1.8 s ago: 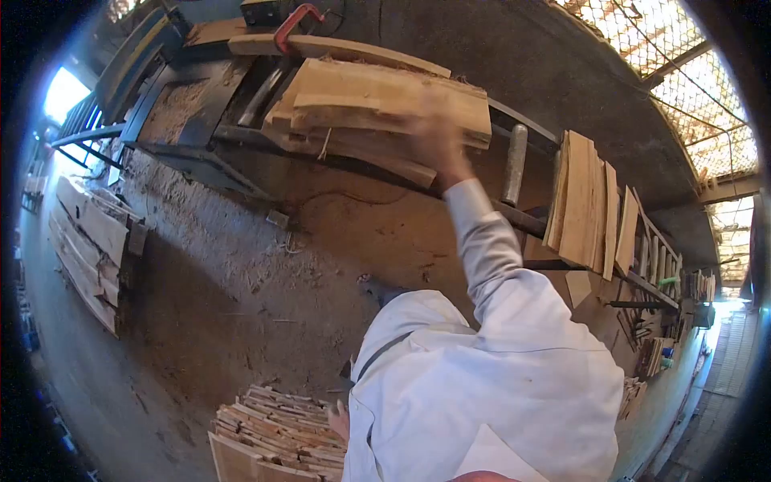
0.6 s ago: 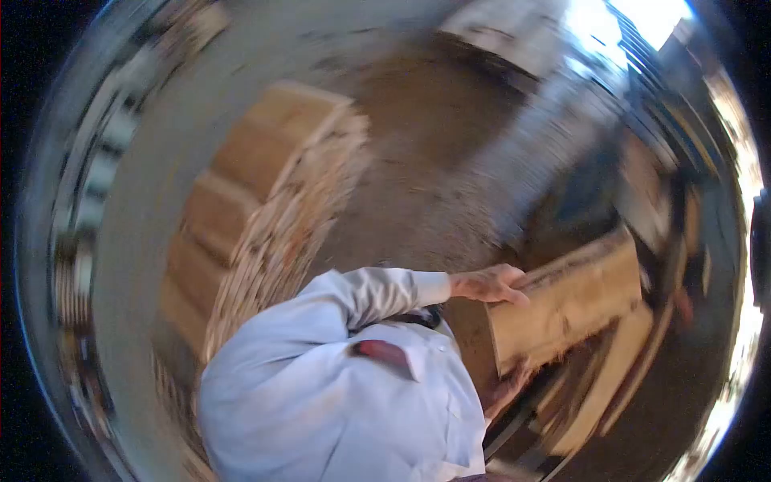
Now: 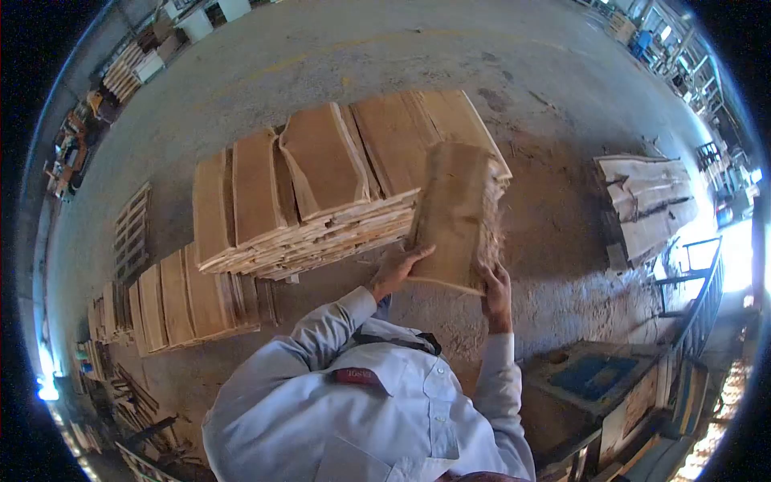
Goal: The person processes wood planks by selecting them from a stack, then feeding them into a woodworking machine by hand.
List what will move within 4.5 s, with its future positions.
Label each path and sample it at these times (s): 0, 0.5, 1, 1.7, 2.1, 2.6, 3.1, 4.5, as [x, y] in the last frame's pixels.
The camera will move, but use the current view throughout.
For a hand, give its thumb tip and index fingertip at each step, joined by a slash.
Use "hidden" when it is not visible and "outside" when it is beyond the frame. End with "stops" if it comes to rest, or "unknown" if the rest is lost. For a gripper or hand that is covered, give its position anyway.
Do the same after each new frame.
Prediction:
short plank with ragged bark edge: [458, 217] [386, 141] stops
left hand: [433, 247]/[431, 243] [376, 164]/[372, 167] [397, 193]/[391, 158] [399, 188]/[399, 155] [398, 197]/[399, 169] [454, 285]/[464, 265] [496, 385]/[510, 375] [495, 438]/[494, 429]
right hand: [482, 265]/[480, 253] [418, 161]/[416, 155] [423, 181]/[433, 173] [419, 180]/[432, 170] [455, 246]/[467, 239] outside outside outside

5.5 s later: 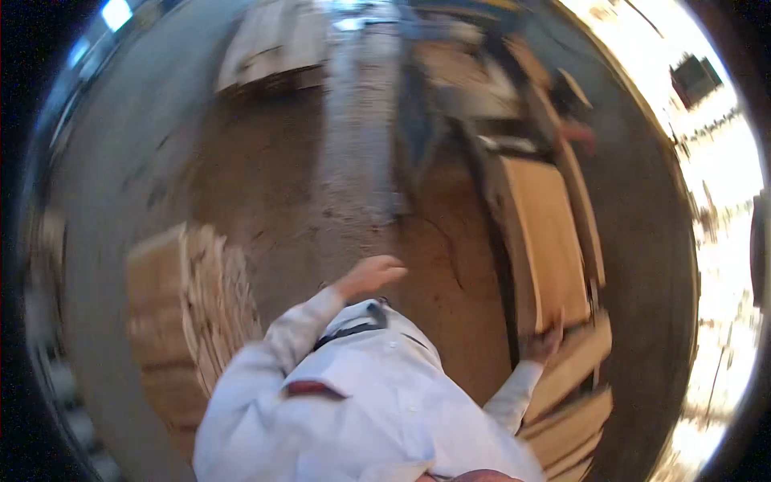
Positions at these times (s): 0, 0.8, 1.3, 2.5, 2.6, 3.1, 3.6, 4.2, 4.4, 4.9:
short wide smooth plank: [545, 241] [291, 205] [152, 271] [158, 281] stops
left hand: [404, 273]/[400, 270] [278, 253]/[289, 245] [144, 300]/[150, 297] [168, 312]/[156, 316] [174, 325]/[164, 331] [193, 363]/[202, 366] [187, 361]/[196, 360] [169, 327]/[159, 333] [169, 319]/[156, 321] [157, 261]/[147, 257]
right hand: [561, 316]/[555, 306] [343, 251]/[336, 248] [164, 272]/[166, 274] [173, 284]/[182, 286] [176, 285]/[183, 287] [172, 314]/[174, 314] [171, 333]/[162, 338] [154, 305]/[151, 304] [169, 253]/[169, 252] [340, 263]/[349, 266]

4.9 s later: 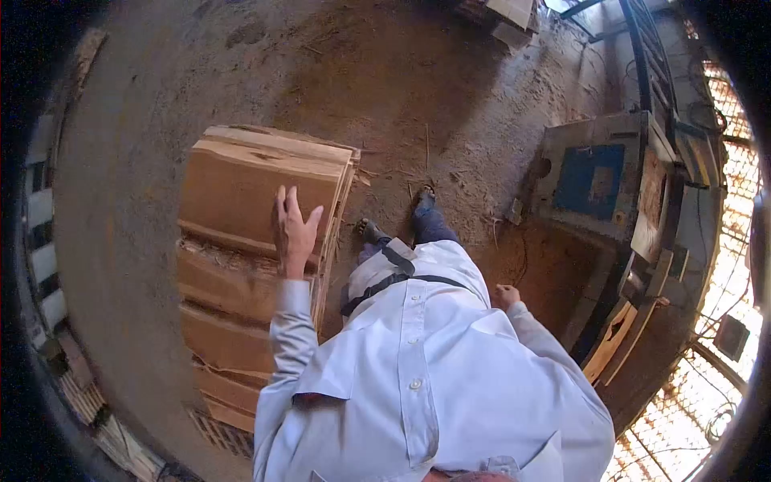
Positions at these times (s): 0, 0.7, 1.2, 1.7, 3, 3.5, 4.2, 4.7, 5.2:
thin wooden stick: hidden outside outside outside outside outside [365, 8] [273, 89] [279, 72]
left hand: [318, 210]/[292, 190] [353, 193]/[321, 162] [425, 119]/[410, 117] [410, 39]/[400, 47] outside/[461, 6] [493, 33]/[484, 35] [476, 101]/[467, 113] [343, 102]/[324, 109] [219, 130]/[196, 140]
right hand: [496, 283]/[496, 285] [514, 201]/[513, 202] [522, 146]/[521, 150] [532, 64]/[531, 69] outside outside [373, 6]/[373, 14] [294, 87]/[294, 91] [287, 81]/[288, 84]

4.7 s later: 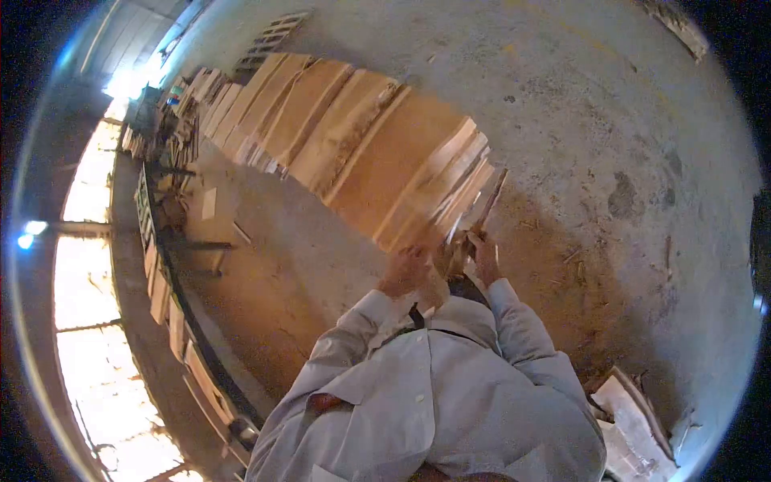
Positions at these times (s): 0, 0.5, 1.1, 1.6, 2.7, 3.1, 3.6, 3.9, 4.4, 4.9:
short wide smooth plank: [404, 166] [404, 166] [396, 164] [399, 165] [406, 165] [263, 224] stops
thin wooden stick: [482, 214] [511, 224] [433, 211] [429, 192] hidden hidden hidden hidden hidden hidden
left hand: [427, 272]/[429, 254] [470, 152]/[474, 126] [470, 127]/[472, 115] [470, 131]/[471, 120] [471, 135]/[471, 124] [440, 118]/[434, 101] [358, 181]/[346, 168] [342, 222]/[330, 209] [306, 391]/[310, 391] [253, 406]/[256, 405]
right hand: [469, 235]/[466, 234] [491, 229]/[491, 228] [442, 198]/[453, 200] [429, 188]/[442, 184] [428, 195]/[435, 193] [432, 197]/[437, 196] [424, 199]/[432, 194] [457, 206]/[453, 207] [397, 281]/[401, 277] [370, 289]/[374, 288]

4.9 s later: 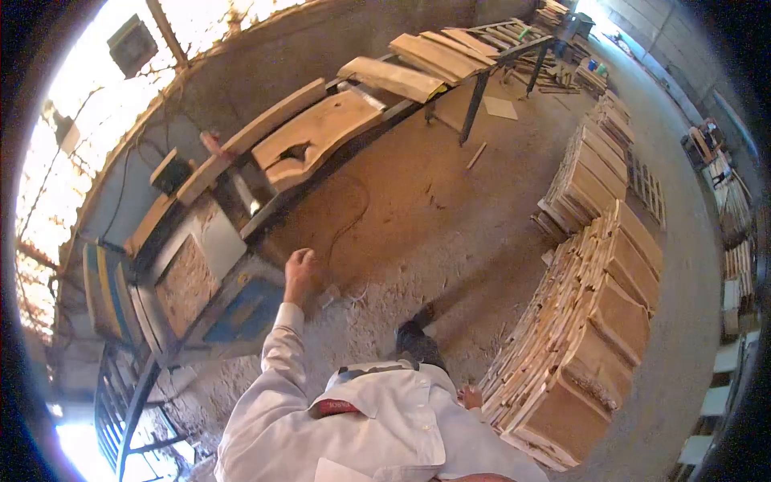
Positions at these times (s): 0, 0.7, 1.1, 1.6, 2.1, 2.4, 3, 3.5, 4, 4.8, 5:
short plank with large knot hole: [316, 136] [326, 128] [335, 136] [336, 136] [361, 144] [459, 178] [586, 407] [578, 422] [576, 421] [569, 430] [564, 435]
left hand: [311, 252]/[310, 249] [301, 168]/[304, 176] [317, 186]/[323, 192] [328, 159]/[334, 165] [340, 172]/[347, 176] [383, 192]/[390, 195] [575, 368]/[573, 369] [574, 393]/[565, 392] [581, 373]/[573, 368] [574, 392]/[576, 383] [570, 395]/[573, 385]
right hand: [460, 387]/[459, 387] [497, 321]/[493, 325] [450, 227]/[452, 233] [353, 150]/[354, 165] [380, 155]/[373, 160] [467, 204]/[460, 203] [566, 436]/[567, 429] [564, 448]/[560, 459] [550, 442]/[540, 445] [541, 456]/[538, 453] [539, 459]/[537, 456]

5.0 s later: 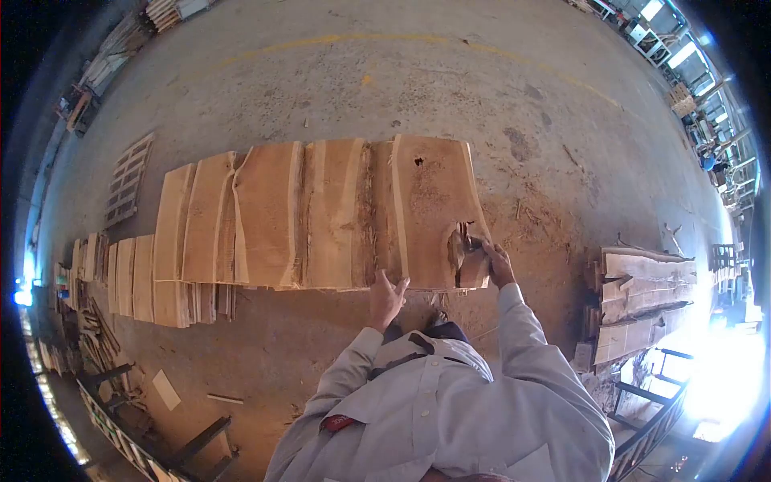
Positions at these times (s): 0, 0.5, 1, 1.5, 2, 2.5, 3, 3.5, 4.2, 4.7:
left hand: [407, 280]/[389, 275] [404, 280]/[392, 277] [440, 289]/[427, 283] [533, 339]/[529, 335] [551, 325]/[544, 324] [606, 307]/[603, 305] [611, 317]/[608, 318] [635, 321]/[632, 318] [608, 335]/[601, 329] [616, 337]/[608, 331]
right hand: [485, 243]/[481, 243] [483, 244]/[481, 243] [514, 374]/[510, 376] [518, 440]/[517, 439] [534, 426]/[533, 426] [601, 397]/[597, 396] [586, 400]/[582, 399] [621, 391]/[617, 390] [600, 361]/[592, 366] [613, 362]/[604, 365]

